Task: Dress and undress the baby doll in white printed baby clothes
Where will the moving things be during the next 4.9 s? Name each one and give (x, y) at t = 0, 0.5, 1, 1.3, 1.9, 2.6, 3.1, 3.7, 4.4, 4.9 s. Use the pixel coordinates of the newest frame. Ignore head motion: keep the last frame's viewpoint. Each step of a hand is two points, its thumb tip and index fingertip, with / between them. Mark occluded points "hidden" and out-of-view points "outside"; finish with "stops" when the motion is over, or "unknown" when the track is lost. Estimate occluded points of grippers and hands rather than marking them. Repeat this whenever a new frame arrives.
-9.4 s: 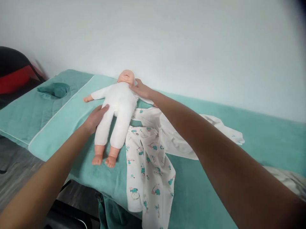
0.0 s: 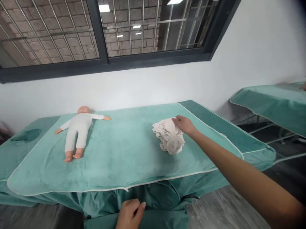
white baby shirt with faint print: (169, 133) (191, 107) (167, 89) (143, 107) (121, 123) (131, 154) (129, 150) (117, 138) (126, 140) (125, 142)
white baby pants with faint print: hidden hidden (171, 138) (177, 134) stops
left hand: (144, 200)/(136, 215) (153, 184)/(152, 183) (161, 145)/(157, 138) (145, 137)/(135, 128) (93, 130)/(95, 130) (122, 139)/(124, 137) (119, 129)/(121, 127) (88, 128)/(93, 124) (95, 131)/(98, 130) (114, 135)/(116, 133)
right hand: (173, 119)/(174, 123) (199, 65)/(197, 70) (187, 56)/(189, 60) (149, 78)/(150, 84) (147, 112)/(145, 115) (158, 137)/(162, 141) (145, 137)/(144, 132) (138, 121)/(134, 119) (147, 123)/(146, 123) (131, 131)/(129, 130)

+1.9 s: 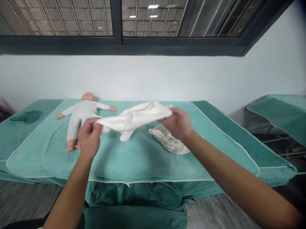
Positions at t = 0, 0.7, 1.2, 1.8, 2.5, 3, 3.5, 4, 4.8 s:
white baby shirt with faint print: (134, 118) (136, 151) (136, 148) (124, 133) (133, 135) (130, 137) (131, 131) stops
left hand: (101, 123)/(102, 122) (128, 133)/(130, 132) (128, 123)/(130, 121) (94, 118)/(99, 114) (100, 122)/(103, 121) (119, 128)/(121, 126) (122, 123)/(122, 116) (123, 122)/(121, 118) (113, 145)/(118, 140)
right hand: (168, 109)/(162, 112) (168, 136)/(172, 141) (155, 135)/(153, 129) (150, 117)/(144, 114) (158, 119)/(156, 119) (138, 126)/(135, 124) (139, 122)/(137, 114) (136, 120)/(137, 116) (147, 140)/(145, 140)

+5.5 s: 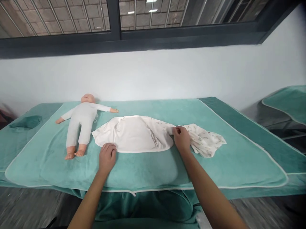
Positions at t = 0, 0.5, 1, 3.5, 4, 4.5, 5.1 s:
left hand: (113, 149)/(116, 151) (110, 149)/(113, 150) (106, 145)/(104, 142) (120, 147)/(123, 148) (118, 146)/(116, 140) (105, 146)/(106, 145) (120, 152)/(121, 149)
right hand: (173, 128)/(173, 129) (176, 124)/(176, 122) (153, 125)/(149, 123) unknown

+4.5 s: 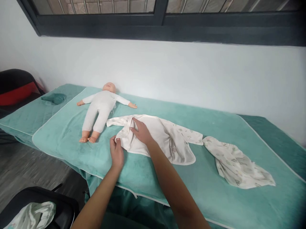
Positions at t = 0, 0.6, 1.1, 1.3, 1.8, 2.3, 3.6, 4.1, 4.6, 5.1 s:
baby doll: (102, 103) (102, 103) (102, 103) (102, 103) (102, 103) (103, 105) (155, 132) (152, 136) (157, 138) (155, 139)
white baby shirt with faint print: (154, 137) (155, 136) (151, 138) (151, 138) (151, 138) (151, 138) (151, 138) (135, 136) (131, 135) (130, 136)
left hand: (118, 138)/(119, 138) (132, 149)/(134, 146) (133, 153)/(137, 153) (132, 153)/(136, 155) (106, 136)/(110, 131) (94, 105)/(98, 106) (146, 133)/(145, 127) (135, 127)/(140, 126) (127, 118)/(126, 116) (126, 117)/(125, 117)
right hand: (132, 127)/(132, 118) (129, 122)/(130, 118) (138, 123)/(137, 119) (150, 127)/(153, 121) (143, 124)/(144, 119) (112, 93)/(115, 97) (160, 102)/(161, 96) (133, 118)/(129, 116) (137, 119)/(134, 115) (134, 121)/(137, 121)

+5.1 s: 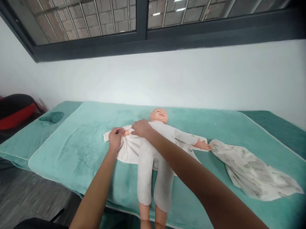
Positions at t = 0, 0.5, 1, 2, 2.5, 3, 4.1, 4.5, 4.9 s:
baby doll: (155, 149) (156, 150) (155, 143) (150, 143) (150, 143) (150, 143) (148, 142) (147, 139) (146, 137)
white baby shirt with faint print: (130, 148) (133, 146) (134, 147) (139, 140) (138, 143) (134, 141) (131, 143) (135, 143) (168, 155)
left hand: (123, 130)/(122, 129) (135, 134)/(131, 131) (137, 132)/(135, 128) (132, 162)/(138, 150) (122, 152)/(124, 143) (108, 137)/(111, 128) (104, 137)/(105, 134) (130, 131)/(133, 126) (184, 137)/(188, 132)
right hand: (132, 132)/(135, 132) (141, 122)/(139, 123) (175, 132)/(174, 133) (167, 136)/(162, 131) (167, 136)/(162, 132) (183, 133)/(178, 131) (196, 129)/(192, 136) unknown

